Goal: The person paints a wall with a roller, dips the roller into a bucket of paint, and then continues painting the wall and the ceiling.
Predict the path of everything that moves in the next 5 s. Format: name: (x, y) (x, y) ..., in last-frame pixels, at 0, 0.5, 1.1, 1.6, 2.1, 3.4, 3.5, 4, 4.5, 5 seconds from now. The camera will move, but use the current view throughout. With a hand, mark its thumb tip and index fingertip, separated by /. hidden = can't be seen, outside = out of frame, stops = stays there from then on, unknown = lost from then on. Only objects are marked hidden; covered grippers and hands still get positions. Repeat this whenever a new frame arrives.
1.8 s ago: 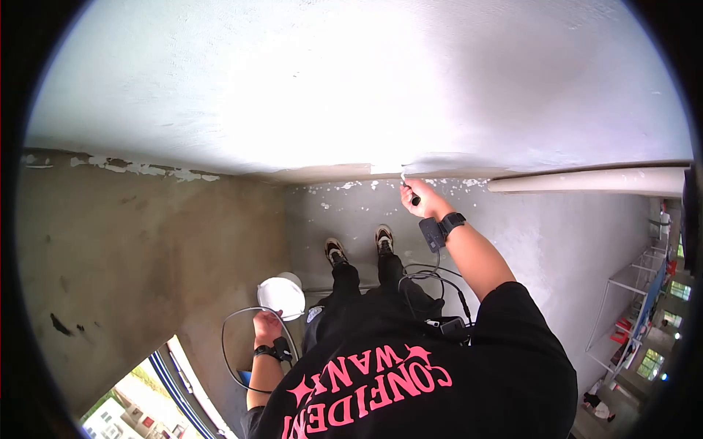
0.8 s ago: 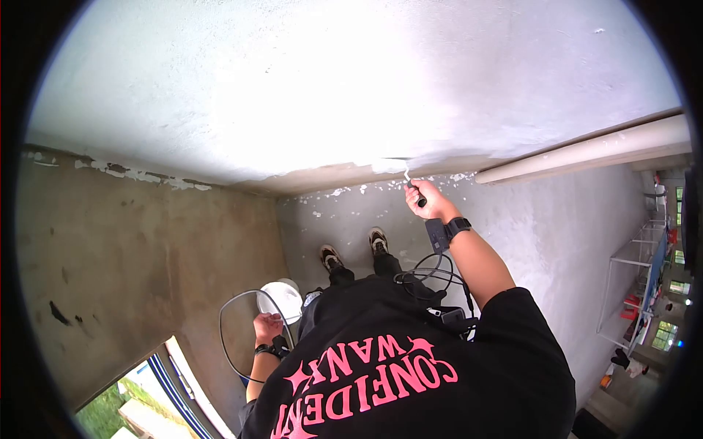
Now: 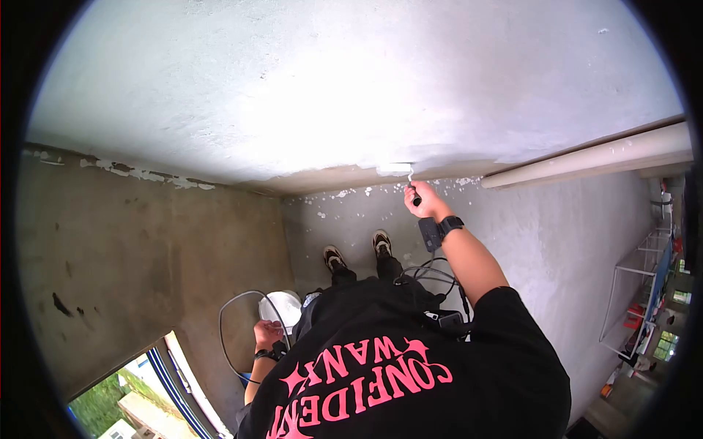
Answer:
small paint roller with dark handle: (410, 178) (410, 178) (399, 196) (391, 195) (392, 190) (389, 190) (391, 191) (394, 191) (406, 181) (415, 172)
right hand: (408, 183)/(408, 187) (411, 182)/(408, 186) (405, 196)/(403, 206) (398, 188)/(389, 200) (399, 187)/(390, 197) (398, 184)/(387, 195) (398, 187)/(389, 196) (402, 184)/(392, 196) (404, 193)/(407, 199) (419, 183)/(422, 186)

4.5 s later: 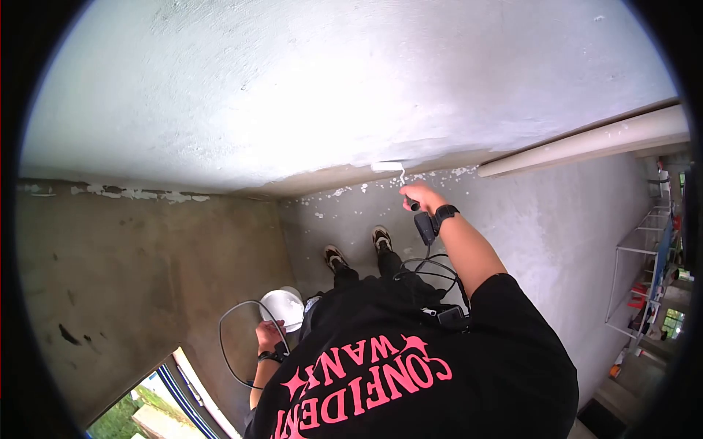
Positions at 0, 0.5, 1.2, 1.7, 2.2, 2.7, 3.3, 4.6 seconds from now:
small paint roller with dark handle: (401, 178) (410, 169) (403, 173) (428, 165) (456, 158) (420, 166) (426, 167) (436, 168)
right hand: (400, 190)/(403, 196) (414, 180)/(418, 183) (404, 183)/(406, 187) (443, 182)/(447, 190) (478, 181)/(481, 191) (421, 175)/(426, 178) (430, 177)/(434, 179) (438, 177)/(443, 177)

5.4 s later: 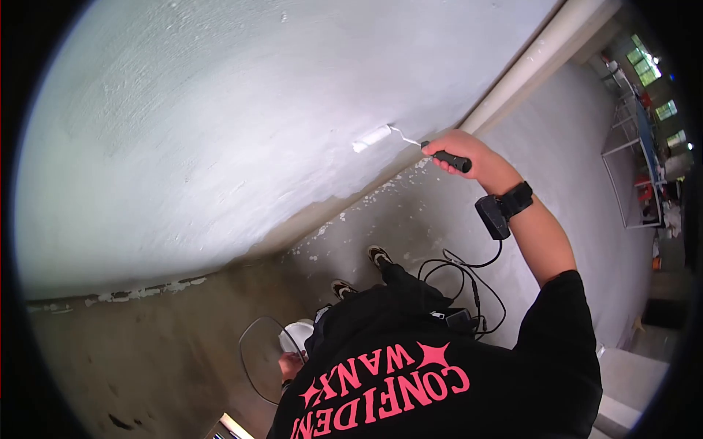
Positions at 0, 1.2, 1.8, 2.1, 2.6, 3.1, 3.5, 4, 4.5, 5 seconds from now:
small paint roller with dark handle: (406, 139) (399, 156) (425, 132) (409, 145) (408, 157) (426, 132) (430, 133) (425, 147) (409, 179) (349, 197)
left hand: (288, 352)/(293, 353) (304, 365)/(302, 367) (297, 355)/(301, 358) (295, 349)/(300, 352) (299, 352)/(304, 355) (299, 358)/(297, 360) (287, 343)/(292, 343) (291, 356)/(296, 358) (307, 373)/(306, 373) (293, 363)/(296, 366)
right hand: (426, 148)/(433, 155) (407, 165)/(412, 170) (442, 149)/(449, 157) (415, 156)/(420, 159) (412, 165)/(414, 167) (442, 147)/(447, 154) (435, 144)/(441, 150) (427, 156)/(430, 159) (416, 185)/(418, 188) (351, 200)/(353, 201)

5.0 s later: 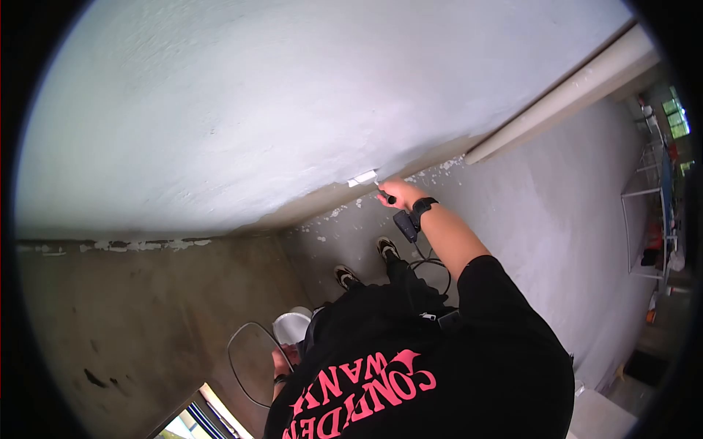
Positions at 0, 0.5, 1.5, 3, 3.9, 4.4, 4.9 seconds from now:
small paint roller with dark handle: (377, 183) (368, 172) (365, 179) (346, 184) (336, 198) (330, 185) (315, 205)
white paint bucket: (292, 328) (296, 333) (301, 339) (303, 345) (302, 340) stops
left hand: (285, 342)/(288, 346) (293, 345)/(297, 346) (297, 350)/(299, 350) (298, 354)/(302, 355) (302, 351)/(307, 351) (306, 344)/(310, 343) (314, 351)/(312, 348)
right hand: (378, 187)/(379, 188) (390, 173)/(387, 177) (368, 179)/(370, 183) (369, 181)/(366, 188) (342, 197)/(344, 202) (358, 185)/(355, 196) (326, 201)/(328, 210)

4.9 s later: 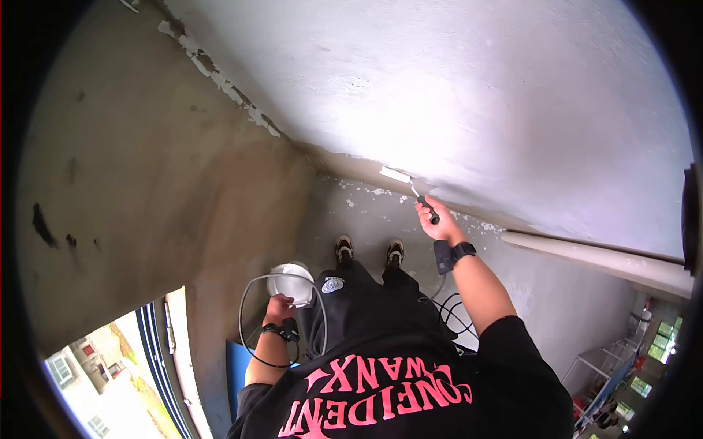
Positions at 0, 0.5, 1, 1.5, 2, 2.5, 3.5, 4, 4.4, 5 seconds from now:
small paint roller with dark handle: (414, 190) (448, 194) (414, 190) (414, 182) (403, 184) (396, 178) (376, 176) (384, 177) (344, 166) (405, 176)
white paint bucket: (291, 284) (293, 299) (291, 289) (287, 298) (291, 294) (286, 291) (286, 298) (284, 289) stops
right hand: (426, 195)/(422, 203) (470, 215)/(462, 216) (429, 203)/(425, 206) (434, 193)/(428, 197) (420, 199)/(415, 200) (422, 187)/(413, 191) (397, 189)/(388, 192) (407, 196)/(397, 197) (354, 171)/(353, 175) (437, 216)/(421, 212)

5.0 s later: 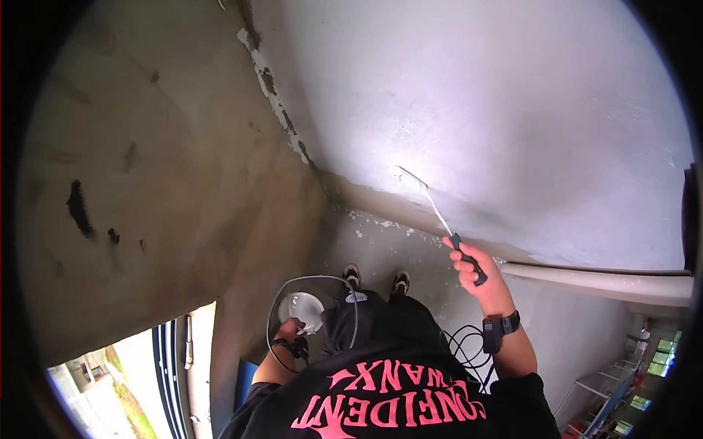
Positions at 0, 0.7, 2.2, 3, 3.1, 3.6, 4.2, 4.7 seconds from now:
small paint roller with dark handle: (436, 211) (386, 244) (391, 317) (427, 303) (430, 301) (440, 299) (418, 269) (420, 278)
white paint bucket: (301, 313) (306, 315) (378, 365) (388, 358) (389, 358) (379, 358) (392, 363) (412, 354)
left hand: (301, 323)/(302, 322) (308, 323)/(308, 320) (341, 367)/(354, 370) (345, 363)/(359, 372) (343, 363)/(359, 373) (332, 372)/(347, 376) (345, 377)/(358, 382) (370, 361)/(381, 370)
right hand: (463, 246)/(448, 243) (416, 276)/(417, 281) (436, 318)/(419, 304) (467, 302)/(459, 302) (469, 301)/(461, 301) (479, 301)/(467, 299) (457, 290)/(443, 271) (460, 293)/(451, 274)

